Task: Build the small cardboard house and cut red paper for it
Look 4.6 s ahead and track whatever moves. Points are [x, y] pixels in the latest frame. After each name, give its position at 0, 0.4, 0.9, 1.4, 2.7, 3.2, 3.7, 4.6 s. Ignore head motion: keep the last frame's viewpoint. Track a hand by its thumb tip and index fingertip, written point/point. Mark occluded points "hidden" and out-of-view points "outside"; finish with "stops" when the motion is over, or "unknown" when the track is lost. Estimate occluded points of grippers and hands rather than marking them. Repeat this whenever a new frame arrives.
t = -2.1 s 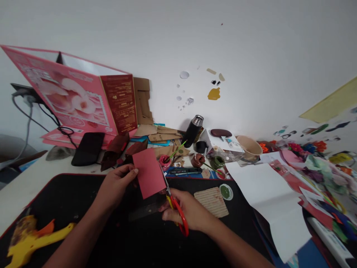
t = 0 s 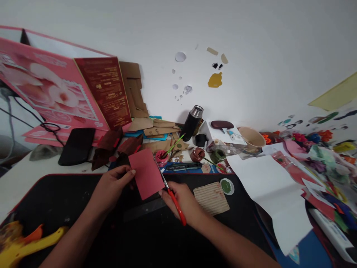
red paper rectangle: [147, 174] [147, 175] [152, 180] [127, 159] [131, 162] [132, 163] [135, 164] [139, 168]
scissors with red and yellow handles: [170, 191] [169, 193] [169, 200] [158, 202] stops
thin paper sliver: hidden hidden hidden hidden hidden [166, 173] [189, 171] [189, 171]
left hand: [139, 170]/[136, 176] [139, 171]/[137, 177] [144, 174]/[138, 183] [117, 162]/[114, 163] [120, 164]/[118, 167] [121, 164]/[120, 168] [124, 165]/[122, 168] [130, 167]/[127, 170]
right hand: [160, 193]/[164, 200] [161, 194]/[164, 201] [159, 198]/[162, 204] [152, 210]/[159, 212] [151, 192]/[154, 188] [169, 177]/[173, 180] [157, 211]/[161, 203] [155, 220]/[152, 193]

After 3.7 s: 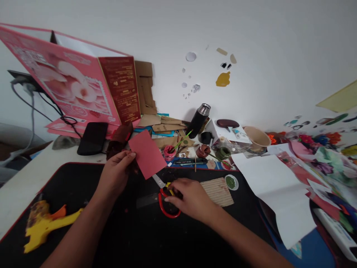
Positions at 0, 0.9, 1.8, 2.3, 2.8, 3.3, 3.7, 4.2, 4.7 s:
red paper rectangle: [147, 154] [151, 158] [155, 163] [156, 163] [149, 159] [138, 151] [144, 152] [153, 156] [155, 153]
left hand: [139, 154]/[136, 158] [143, 157]/[140, 160] [147, 160]/[144, 164] [145, 160]/[144, 165] [139, 157]/[137, 161] [128, 152]/[126, 154] [134, 153]/[133, 156] [145, 156]/[143, 160] [148, 154]/[146, 162]
right hand: [166, 199]/[169, 192] [163, 208]/[160, 183] [166, 213]/[161, 184] [161, 219]/[162, 187] [166, 218]/[162, 184] [168, 206]/[162, 180] [172, 187]/[168, 179] [170, 174]/[167, 174] [175, 160]/[171, 164]

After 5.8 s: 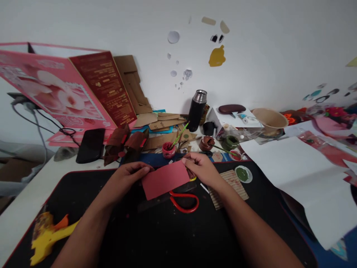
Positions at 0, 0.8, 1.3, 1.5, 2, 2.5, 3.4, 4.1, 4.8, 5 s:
red paper rectangle: [166, 179] [164, 176] [166, 162] [166, 164] [166, 165] [166, 166] [187, 145] [174, 155] [170, 158] [172, 158]
scissors with red and yellow handles: [173, 195] [173, 195] [173, 195] [173, 195] [173, 195] [173, 195] [173, 195] [168, 188] [148, 186] [149, 184]
left hand: [152, 168]/[152, 172] [156, 175]/[155, 173] [158, 168]/[156, 166] [158, 170]/[159, 169] [157, 171]/[157, 169] [158, 172]/[158, 170] [161, 171]/[160, 166] [163, 187]/[164, 183] [143, 183]/[148, 179] [142, 183]/[148, 180]
right hand: [181, 160]/[182, 166] [184, 155]/[185, 162] [177, 163]/[177, 166] [176, 165]/[177, 168] [175, 167]/[176, 169] [174, 167]/[177, 171] [196, 150]/[199, 160] [185, 158]/[184, 162] [180, 160]/[180, 164] [181, 161]/[180, 164]

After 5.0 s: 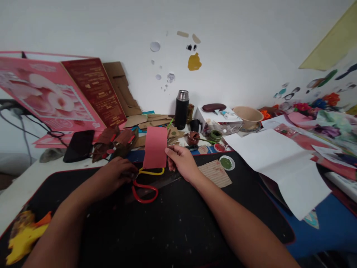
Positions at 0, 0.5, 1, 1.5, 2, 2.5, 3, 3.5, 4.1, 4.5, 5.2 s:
red paper rectangle: [156, 147] [154, 148] [154, 151] [155, 149] [154, 151] [153, 152] [154, 151] [153, 152] [152, 154] [151, 154] [149, 157]
scissors with red and yellow handles: [136, 178] [134, 182] [139, 186] [125, 202] [127, 204] [128, 201] [123, 199] [112, 194] [111, 195] stops
left hand: [129, 177]/[136, 174] [141, 175]/[144, 168] [147, 175]/[154, 174] [133, 170]/[141, 168] [143, 186]/[147, 174] [143, 186]/[145, 181] [141, 182]/[149, 172] [129, 180]/[139, 167] [134, 181]/[143, 172] [136, 155]/[140, 155] [141, 157]/[141, 161]
right hand: [164, 149]/[165, 154] [163, 150]/[164, 155] [161, 150]/[164, 157] [163, 149]/[164, 155] [163, 150]/[164, 155] [162, 151]/[163, 155] [163, 150]/[164, 155] [162, 151]/[164, 156] [161, 153]/[162, 157] [161, 153]/[162, 157] [158, 156]/[160, 161]

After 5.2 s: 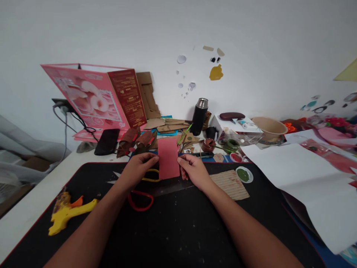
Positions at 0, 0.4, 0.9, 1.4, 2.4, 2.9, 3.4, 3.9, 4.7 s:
red paper rectangle: [168, 158] [169, 160] [171, 161] [170, 160] [167, 163] [168, 167] [167, 172] [168, 175] [171, 177]
right hand: [177, 158]/[178, 163] [178, 156]/[179, 162] [179, 156]/[178, 160] [180, 155]/[181, 160] [180, 156]/[180, 162] [182, 155]/[180, 159] [181, 157]/[180, 162] [178, 163]/[176, 166] [178, 165]/[177, 166]

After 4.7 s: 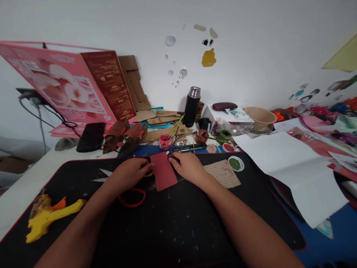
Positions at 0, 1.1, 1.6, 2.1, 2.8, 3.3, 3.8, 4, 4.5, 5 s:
left hand: [155, 163]/[147, 174] [154, 163]/[150, 172] [152, 169]/[150, 167] [149, 173]/[149, 166] [157, 190]/[159, 154] [152, 172]/[154, 151] [153, 174]/[157, 154] stops

